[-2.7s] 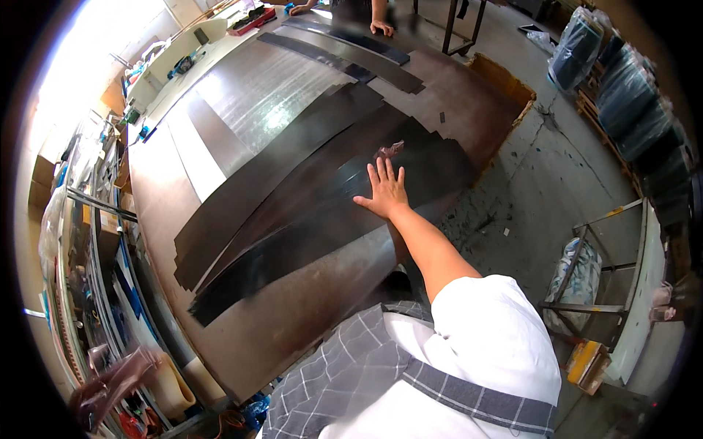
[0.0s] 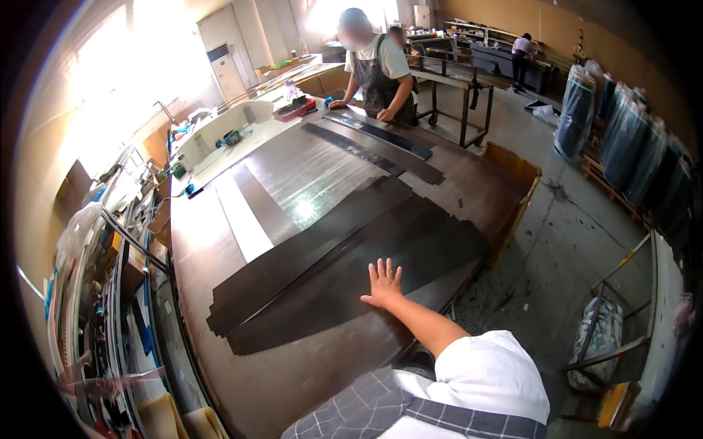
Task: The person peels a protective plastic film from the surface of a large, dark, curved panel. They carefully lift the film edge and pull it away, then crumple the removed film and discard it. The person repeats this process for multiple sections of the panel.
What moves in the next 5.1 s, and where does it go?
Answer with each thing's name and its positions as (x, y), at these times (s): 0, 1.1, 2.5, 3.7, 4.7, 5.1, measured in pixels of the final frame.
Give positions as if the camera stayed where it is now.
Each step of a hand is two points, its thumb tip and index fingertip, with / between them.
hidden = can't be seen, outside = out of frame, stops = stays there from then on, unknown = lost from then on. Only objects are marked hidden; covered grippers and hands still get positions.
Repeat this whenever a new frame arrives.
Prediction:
bunch of pinkish clear plastic film: hidden (443, 380) outside hidden hidden hidden
right hand: (355, 299)/(368, 266) (444, 361)/(436, 350) outside (413, 267)/(405, 245) (372, 219)/(363, 216) (372, 242)/(364, 228)

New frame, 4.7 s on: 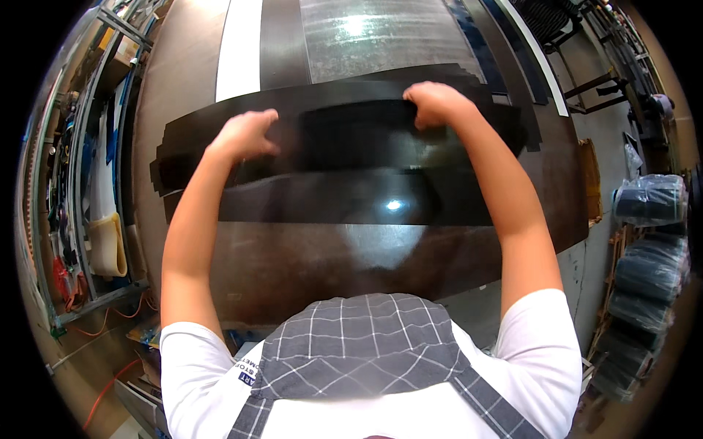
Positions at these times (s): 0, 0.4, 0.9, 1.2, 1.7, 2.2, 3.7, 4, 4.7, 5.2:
stack of long dark glossy panels: (341, 165) (343, 183) (346, 186) (344, 189) (345, 146) (338, 171) (414, 199) stops
small dark scraper blade: (531, 198) (531, 198) (531, 198) (531, 198) (531, 198) (531, 198) (526, 191) (528, 207) (513, 216) (516, 213)
left hand: (274, 152)/(270, 128) (306, 178)/(305, 149) (313, 208)/(311, 165) (313, 206)/(309, 164) (290, 108)/(287, 90) (311, 178)/(307, 154) (422, 211)/(446, 178) (452, 218)/(454, 189) (465, 231)/(476, 217) (464, 235)/(478, 224)
right hand: (423, 129)/(414, 113) (401, 158)/(403, 131) (404, 190)/(405, 156) (406, 189)/(406, 164) (390, 79)/(382, 72) (367, 168)/(369, 143) (526, 192)/(527, 190) (517, 206)/(518, 207) (505, 210)/(506, 213) (503, 212)/(502, 217)

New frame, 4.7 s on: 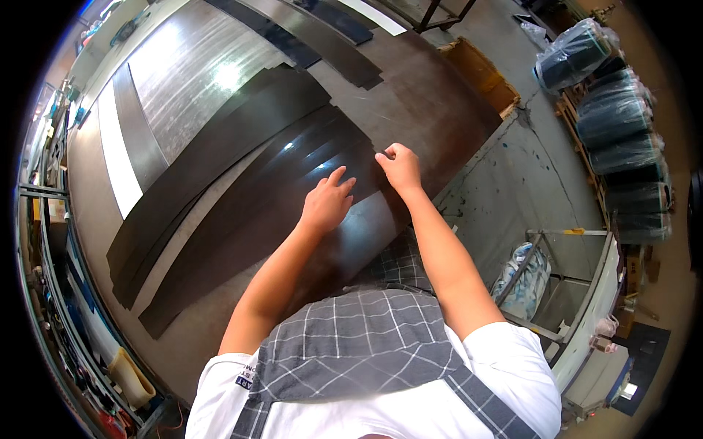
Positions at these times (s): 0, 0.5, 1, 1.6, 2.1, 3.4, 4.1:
bunch of pinkish clear plastic film: hidden hidden (358, 172) (335, 189) (334, 215) (331, 235) (340, 210)
small dark scraper blade: (381, 155) (376, 149) (367, 151) (371, 153) hidden hidden (370, 150)
left hand: (349, 198)/(351, 180) (351, 202)/(359, 184) (350, 202)/(359, 184) (327, 177)/(338, 163) (338, 191)/(351, 178) (338, 193)/(352, 177) (343, 182)/(352, 161)
right hand: (380, 154)/(384, 156) (376, 158)/(380, 162) (373, 162)/(374, 163) (377, 156)/(378, 155) (359, 168)/(361, 169) (363, 162)/(367, 168) (376, 152)/(373, 156)

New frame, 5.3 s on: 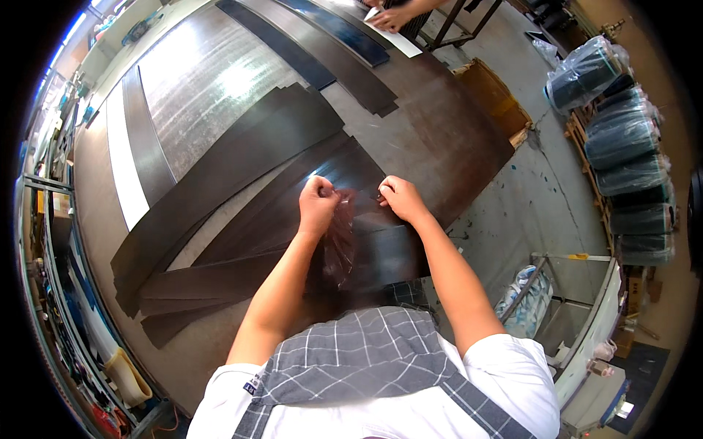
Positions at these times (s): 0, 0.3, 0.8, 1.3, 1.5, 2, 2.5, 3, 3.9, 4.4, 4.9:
bunch of pinkish clear plastic film: (341, 236) (345, 255) (351, 263) (352, 248) (353, 252) (349, 267) (348, 270) (348, 270) (346, 264) (355, 243) (345, 273)
left hand: (337, 194)/(335, 185) (354, 214)/(362, 197) (356, 222)/(365, 203) (360, 215)/(362, 194) (362, 217)/(361, 211) (356, 229)/(366, 206) (356, 231)/(368, 210) (354, 230)/(369, 211) (344, 222)/(366, 204) (352, 210)/(350, 200) (352, 229)/(370, 205)
right hand: (380, 187)/(378, 191) (377, 183)/(382, 185) (376, 195)/(379, 198) (380, 191)/(381, 192) (380, 191)/(380, 194) (380, 195)/(384, 199) (382, 199)/(384, 201) (378, 201)/(381, 205) (383, 185)/(385, 189) (384, 192)/(383, 196) (390, 179)/(392, 182)

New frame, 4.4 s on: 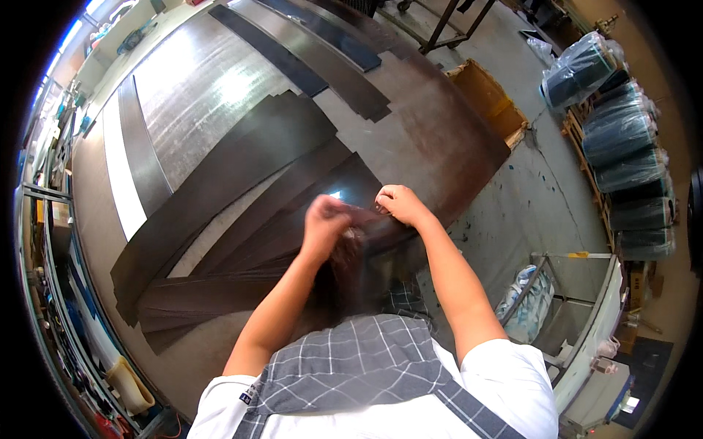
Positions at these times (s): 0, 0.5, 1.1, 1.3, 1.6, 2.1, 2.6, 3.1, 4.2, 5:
bunch of pinkish clear plastic film: (349, 250) (342, 280) (341, 285) (341, 286) (346, 247) (343, 280) (340, 286) (344, 268) (343, 282) (342, 262)
left hand: (346, 217)/(343, 207) (347, 236)/(364, 212) (349, 240)/(361, 219) (348, 240)/(362, 219) (340, 222)/(344, 195) (351, 233)/(361, 213) (352, 241)/(363, 219) (353, 236)/(360, 219) (353, 239)/(364, 222) (340, 222)/(346, 208)
right hand: (378, 197)/(377, 201) (383, 185)/(385, 187) (374, 210)/(376, 212) (378, 208)/(379, 211) (379, 201)/(378, 202) (383, 186)/(385, 187) (373, 208)/(376, 209) (379, 198)/(377, 200) (374, 208)/(379, 213) (382, 191)/(383, 193)

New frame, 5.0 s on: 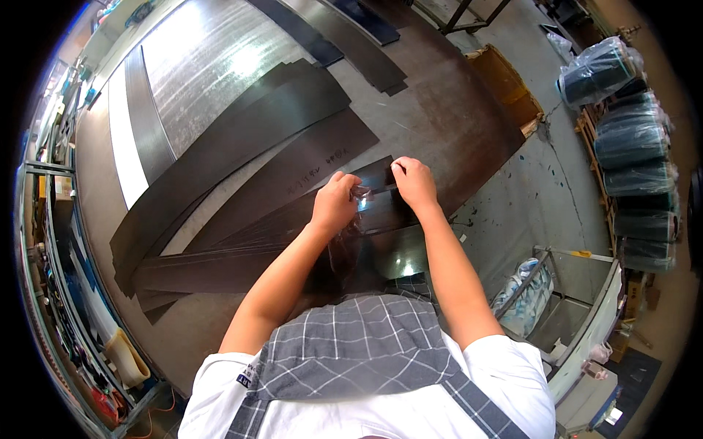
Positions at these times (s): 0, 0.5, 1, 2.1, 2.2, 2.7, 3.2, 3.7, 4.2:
bunch of pinkish clear plastic film: (347, 236) (354, 260) (352, 253) (352, 255) (353, 261) (355, 260) (340, 213) (354, 246) (354, 243)
left hand: (348, 194)/(356, 181) (363, 216)/(372, 196) (365, 212)/(378, 188) (361, 207)/(373, 187) (364, 211)/(374, 188) (363, 210)/(374, 191) (328, 177)/(322, 155) (355, 199)/(366, 176) (354, 200)/(365, 178)
right hand: (393, 166)/(394, 169) (387, 177)/(391, 182) (393, 175)/(392, 178) (389, 165)/(390, 166) (386, 160)/(387, 162) (380, 194)/(379, 193) (391, 157)/(390, 161) (372, 157)/(377, 162) (387, 149)/(391, 154)

